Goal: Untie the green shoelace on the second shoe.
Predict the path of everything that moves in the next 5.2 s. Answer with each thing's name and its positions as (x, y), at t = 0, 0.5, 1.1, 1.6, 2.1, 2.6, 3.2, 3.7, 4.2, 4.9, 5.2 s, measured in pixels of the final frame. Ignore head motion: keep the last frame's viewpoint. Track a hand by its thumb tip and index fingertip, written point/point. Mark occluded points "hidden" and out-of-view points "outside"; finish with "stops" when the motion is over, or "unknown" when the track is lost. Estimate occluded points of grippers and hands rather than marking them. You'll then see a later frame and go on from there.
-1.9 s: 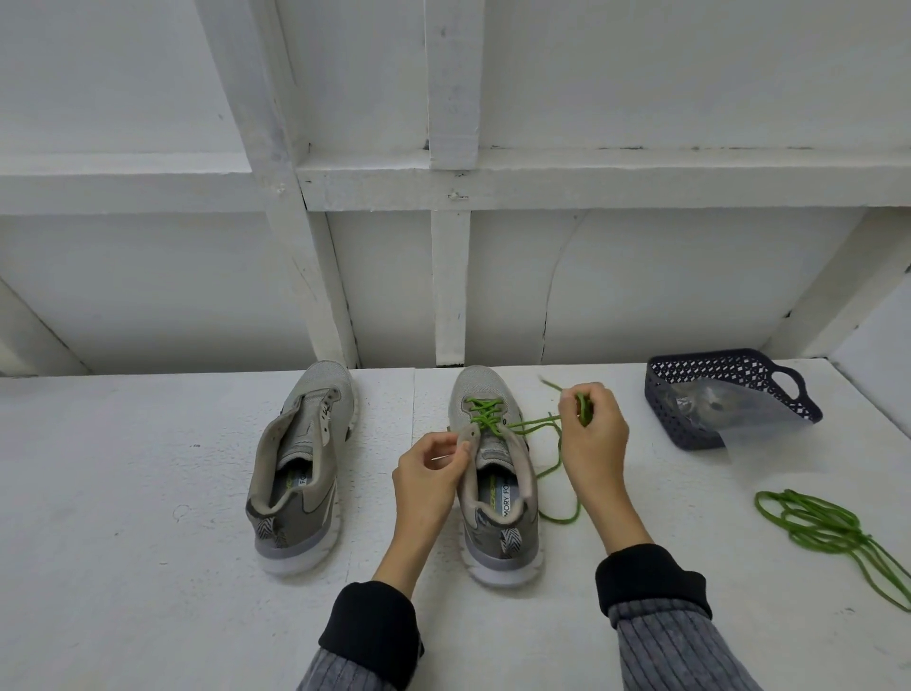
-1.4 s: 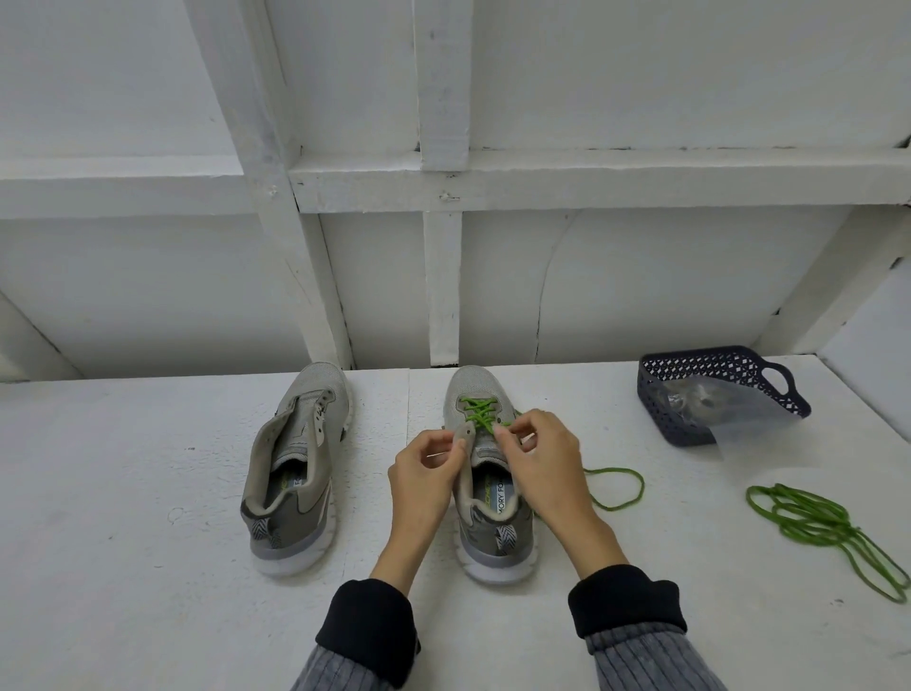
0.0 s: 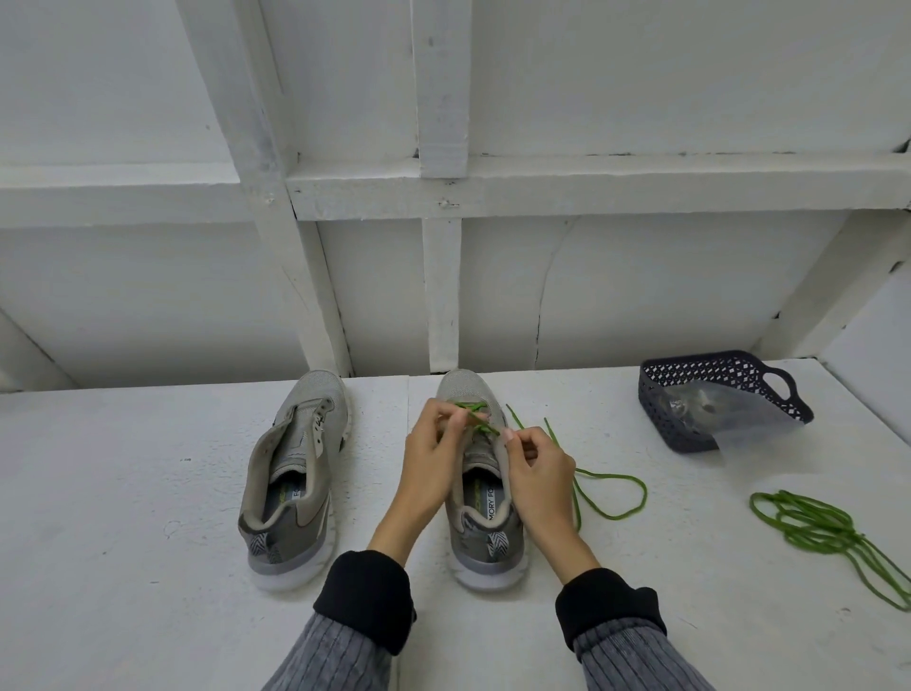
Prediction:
green shoelace: (481, 419) (480, 421) (478, 422) (475, 419) (474, 420) (477, 418) (458, 418) (467, 417) stops
left hand: (463, 408)/(469, 420) (486, 433)/(485, 432) (490, 444)/(485, 439) (389, 400)/(392, 415) (440, 417)/(440, 426) (444, 425)/(444, 432) (447, 433)/(449, 433) stops
right hand: (508, 429)/(505, 445) (508, 430)/(503, 445) (510, 430)/(506, 448) (511, 430)/(508, 447) (500, 431)/(503, 443) (514, 422)/(516, 439) (465, 423)/(458, 419) (480, 412)/(471, 390) (491, 392)/(484, 399) (475, 404)/(471, 414) (461, 418)/(471, 426)

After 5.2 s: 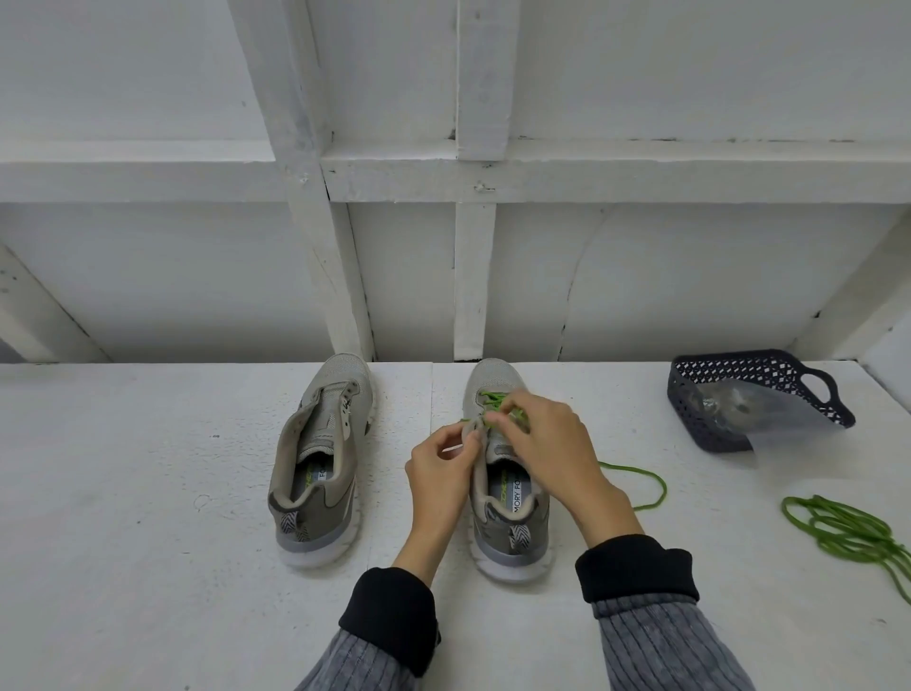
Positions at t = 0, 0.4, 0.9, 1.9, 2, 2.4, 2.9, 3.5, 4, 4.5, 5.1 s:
green shoelace: (500, 407) (499, 410) (538, 429) (509, 409) (498, 408) (512, 404) (508, 409) (498, 415) (504, 408) stops
left hand: (478, 427)/(478, 421) (479, 427)/(482, 424) (467, 428)/(471, 423) (498, 401)/(501, 404) (459, 399)/(465, 399) (514, 409)/(514, 410) (510, 403)/(505, 404) (439, 384)/(440, 403) (494, 401)/(498, 409) (433, 442)/(439, 446) (468, 414)/(466, 424)
right hand: (490, 408)/(499, 415) (495, 422)/(503, 423) (584, 374)/(579, 388) (535, 421)/(534, 442) (537, 423)/(536, 444) (538, 424)/(535, 443) (538, 423)/(535, 443) (539, 424)/(538, 445) (540, 423)/(537, 444) (537, 424)/(538, 446) (543, 414)/(542, 425)

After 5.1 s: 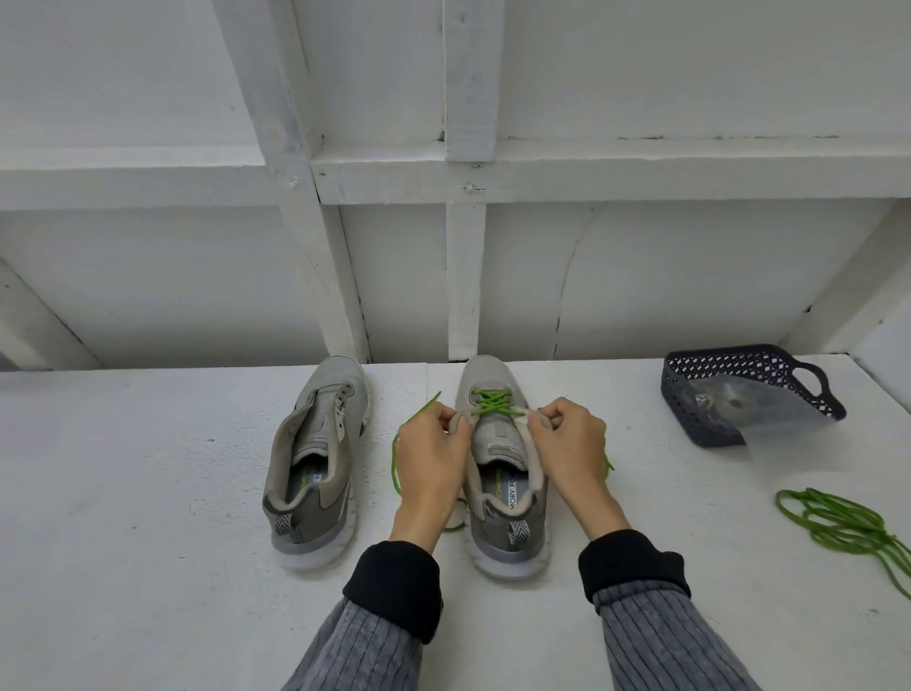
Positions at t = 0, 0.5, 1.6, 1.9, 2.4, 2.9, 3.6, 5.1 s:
left hand: (462, 413)/(460, 423) (461, 416)/(462, 423) (459, 420)/(465, 424) (459, 420)/(465, 423) (458, 420)/(465, 423) (459, 420)/(465, 424) (464, 418)/(469, 423) (501, 408)/(498, 412)
right hand: (537, 413)/(536, 423) (495, 397)/(483, 385) (503, 369)/(499, 372) (491, 387)/(492, 384) (516, 363)/(518, 378) (525, 362)/(522, 378) (506, 413)/(519, 428) (533, 417)/(526, 441)

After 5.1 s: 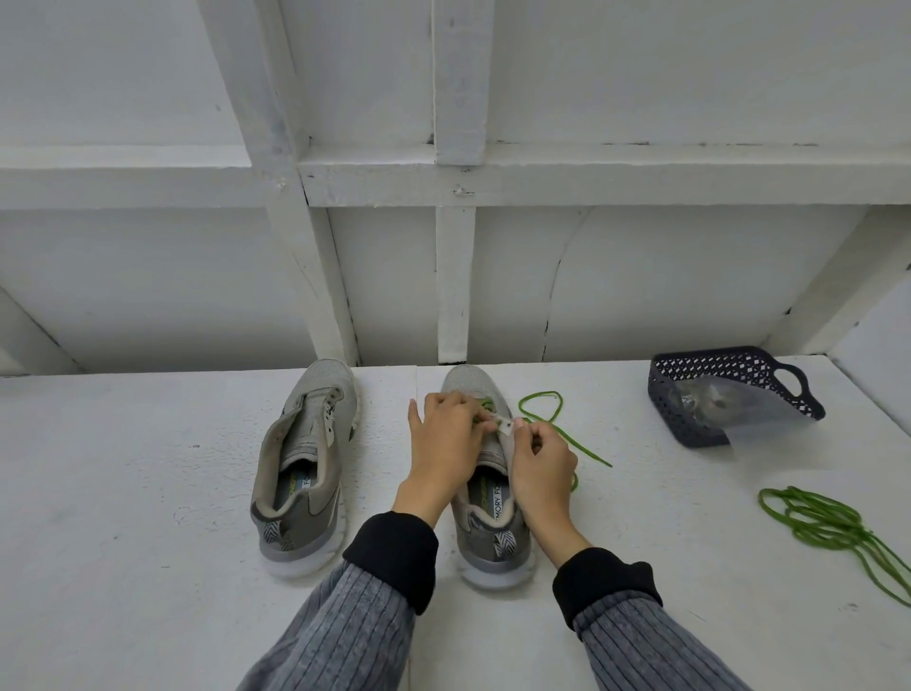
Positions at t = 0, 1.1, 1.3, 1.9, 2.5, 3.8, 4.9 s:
green shoelace: (491, 407) (472, 416) (476, 415) (466, 416) (475, 410) (461, 413) (460, 411)
left hand: (491, 411)/(488, 415) (415, 383)/(425, 392) (492, 410)/(490, 410) (393, 383)/(402, 392) (476, 413)/(465, 413) (437, 418)/(444, 445) (439, 421)/(443, 430)
right hand: (522, 419)/(516, 444) (521, 420)/(516, 446) (521, 420)/(516, 446) (522, 420)/(517, 445) (495, 414)/(499, 422) (464, 413)/(459, 404) (464, 413)/(464, 423)

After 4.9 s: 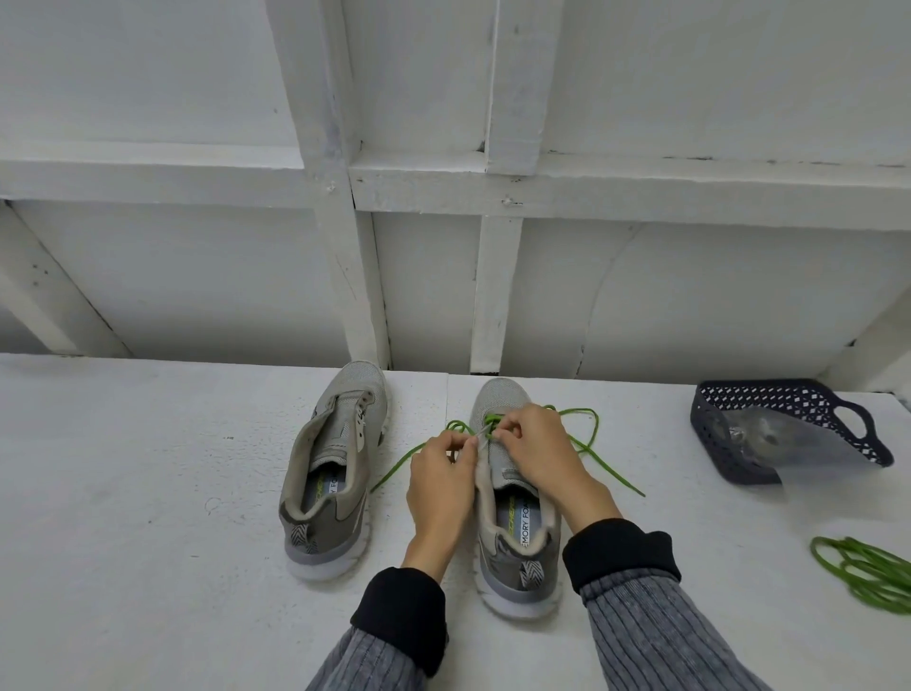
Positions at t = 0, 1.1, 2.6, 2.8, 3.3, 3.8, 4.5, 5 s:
green shoelace: (492, 425) (494, 418) (498, 424) (497, 423) (505, 421) (534, 430) (519, 427) (506, 426)
left hand: (470, 433)/(473, 443) (482, 440)/(475, 441) (399, 371)/(418, 384) (443, 396)/(448, 402) (504, 429)/(494, 426) (473, 442)/(477, 443) stops
right hand: (496, 427)/(495, 438) (506, 420)/(505, 429) (529, 420)/(527, 433) (528, 414)/(524, 426) (542, 407)/(537, 416) (581, 423)/(578, 414) (550, 375)/(544, 381) (522, 410)/(520, 418)

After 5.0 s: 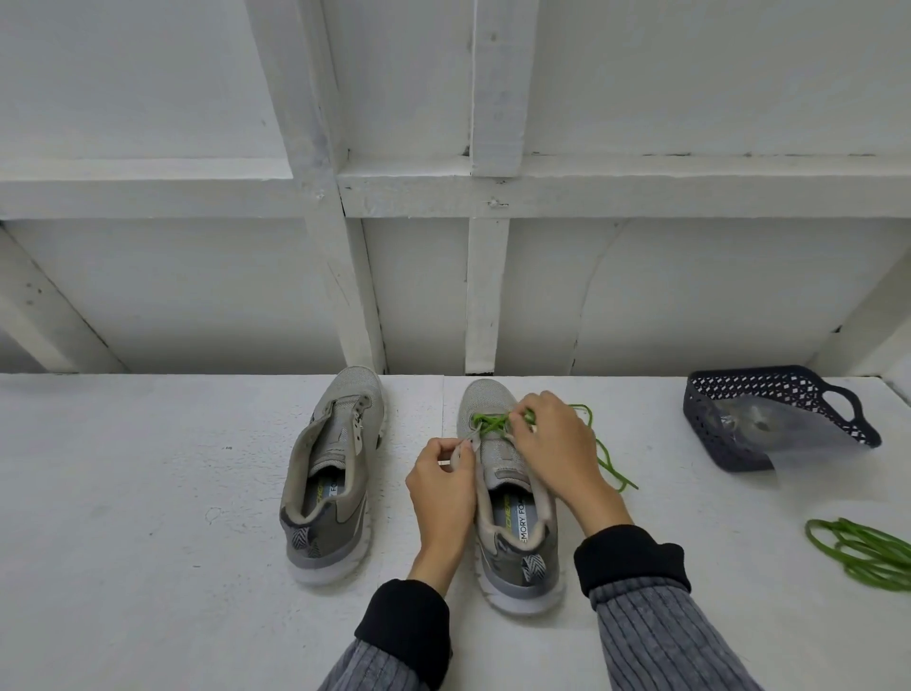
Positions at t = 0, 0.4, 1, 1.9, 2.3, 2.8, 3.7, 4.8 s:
green shoelace: (501, 423) (529, 431) (542, 422) (543, 422) (549, 423) (528, 421) (524, 421) (514, 419)
left hand: (464, 443)/(469, 446) (466, 440)/(472, 441) (507, 424)/(509, 402) (470, 392)/(463, 379) (503, 423)/(512, 424) (466, 386)/(475, 391) (483, 383)/(486, 395) (460, 423)/(462, 433)
right hand: (517, 407)/(515, 415) (560, 420)/(558, 412) (541, 433)/(536, 458) (548, 430)/(541, 450) stops

